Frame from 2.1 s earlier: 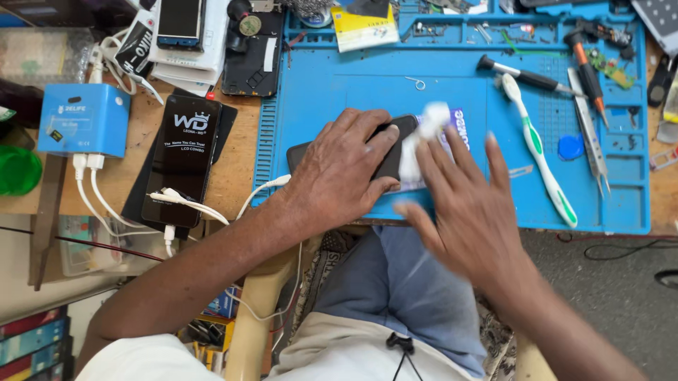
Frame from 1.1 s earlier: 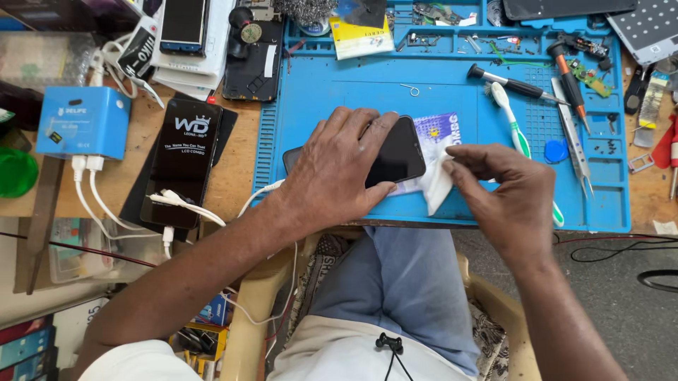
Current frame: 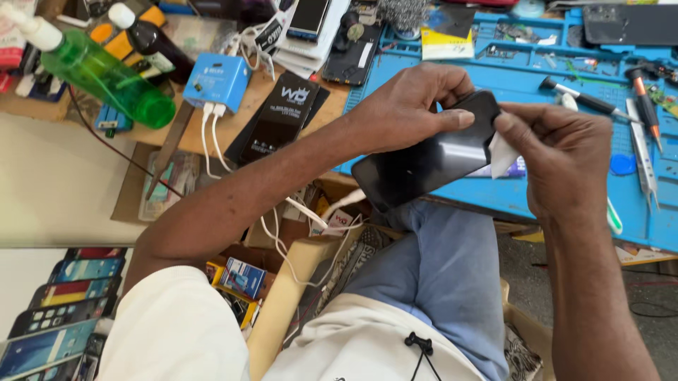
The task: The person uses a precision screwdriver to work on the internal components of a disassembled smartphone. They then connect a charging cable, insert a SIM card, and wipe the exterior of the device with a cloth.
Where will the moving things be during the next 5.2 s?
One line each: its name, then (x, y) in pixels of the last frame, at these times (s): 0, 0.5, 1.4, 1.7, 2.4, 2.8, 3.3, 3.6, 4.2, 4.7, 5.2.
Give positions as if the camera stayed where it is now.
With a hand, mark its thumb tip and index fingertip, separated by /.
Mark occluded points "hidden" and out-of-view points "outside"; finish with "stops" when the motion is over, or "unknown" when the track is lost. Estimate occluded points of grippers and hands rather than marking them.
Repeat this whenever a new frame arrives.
black smartphone with open back: (427, 153) (430, 200) (395, 245) (360, 230) (351, 189) (372, 187) (368, 187) (365, 183) (381, 179) (434, 168) (423, 183)
white wiping cloth: (502, 155) (514, 155) (533, 146) (509, 48) (529, 34) stops
left hand: (469, 123)/(466, 109) (439, 170)/(441, 151) (388, 219)/(389, 196) (345, 193)/(345, 166) (318, 159)/(321, 147) (309, 152)/(369, 152) (318, 159)/(398, 166) (319, 157)/(395, 160) (372, 168)/(389, 127) (391, 187)/(408, 158) (397, 184)/(404, 170)
right hand: (495, 126)/(496, 118) (521, 153)/(529, 160) (532, 171)/(526, 156) (476, 131)/(500, 84) (380, 226)/(404, 188) (392, 226)/(429, 185) (469, 212)/(491, 188) (482, 216)/(505, 200) (368, 255)/(388, 212) (420, 229)/(421, 204) (411, 238)/(413, 211)

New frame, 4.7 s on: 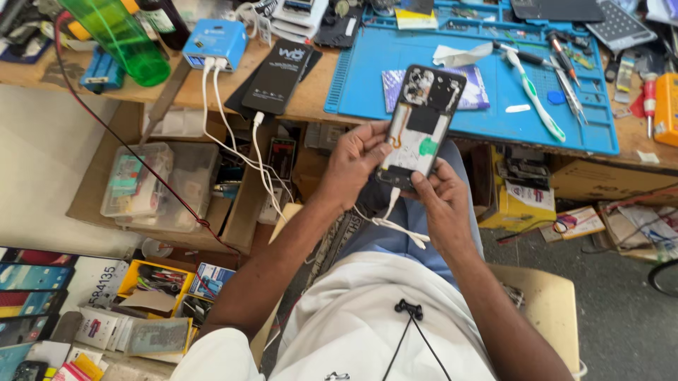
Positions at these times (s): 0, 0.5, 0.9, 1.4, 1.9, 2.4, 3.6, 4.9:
black smartphone with open back: (421, 127) (413, 139) (412, 138) (396, 79) (443, 83) (454, 44) (470, 19) outside
white knotted charging cable: (390, 225) (390, 225) (390, 225) (463, 173) (518, 155) (518, 155) (531, 109) (571, 74)
left hand: (391, 145)/(400, 126) (396, 141)/(398, 135) (392, 138)/(396, 131) (374, 99)/(371, 86) (450, 97)/(422, 87) (449, 119)/(438, 107) (406, 136)/(401, 91) (405, 134)/(406, 91)
right hand: (416, 176)/(412, 162) (410, 182)/(408, 166) (411, 184)/(407, 168) (492, 166)/(516, 144) (530, 98)/(545, 64) (469, 114)/(452, 53) (551, 105)/(559, 90) (470, 137)/(459, 87)

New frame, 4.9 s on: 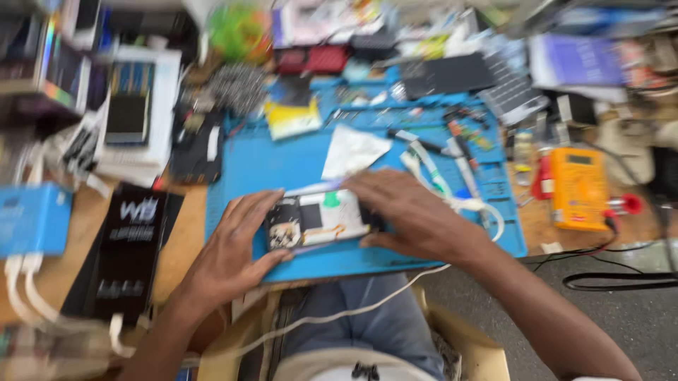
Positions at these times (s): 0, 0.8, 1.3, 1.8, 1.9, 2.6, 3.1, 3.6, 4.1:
black smartphone with open back: (323, 217) (293, 241) stops
dark phone back cover: (448, 75) (464, 55) (497, 58) (413, 139) (408, 138) (386, 142) (413, 156) (381, 243) (317, 237)
left hand: (290, 255)/(279, 189) (313, 238)/(295, 173) (386, 154)/(379, 118) (369, 157)/(387, 127) (363, 160)/(379, 130) (345, 169)/(356, 140) (356, 164)/(378, 151) (355, 198)/(370, 179) (311, 195)/(315, 182)
right hand: (369, 247)/(346, 183) (500, 72)/(489, 56) (502, 81)/(511, 80) (457, 144)/(428, 133) (452, 155)/(429, 136) (446, 174)/(442, 183) (476, 334)/(475, 293) (411, 231)/(406, 224) (364, 148)/(363, 141)

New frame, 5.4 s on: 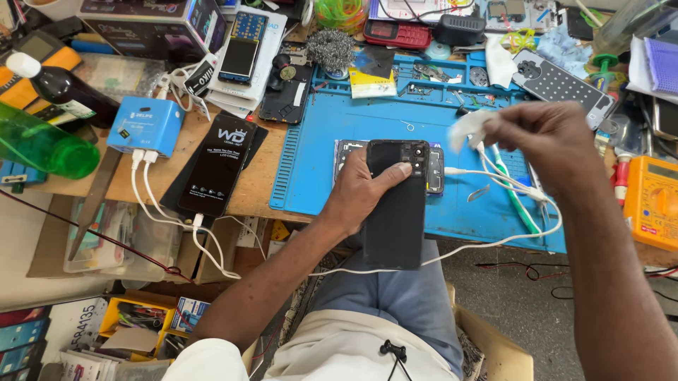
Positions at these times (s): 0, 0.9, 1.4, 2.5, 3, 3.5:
white wiping cloth: (469, 129) (428, 97) (428, 97) (451, 88) (338, 176) (343, 210)
dark phone back cover: (395, 204) (372, 168) (359, 147) (325, 130) (326, 124) (306, 127)
left hand: (410, 167)/(416, 161) (353, 146)/(397, 132) (296, 145)/(328, 106) (283, 123)/(322, 90) (297, 127)/(347, 109) (263, 120)/(302, 96)
right hand: (488, 128)/(487, 119) (370, 182)/(372, 126) (315, 227)/(321, 150) (472, 104)/(470, 98) (344, 228)/(359, 153) (369, 217)/(355, 212)

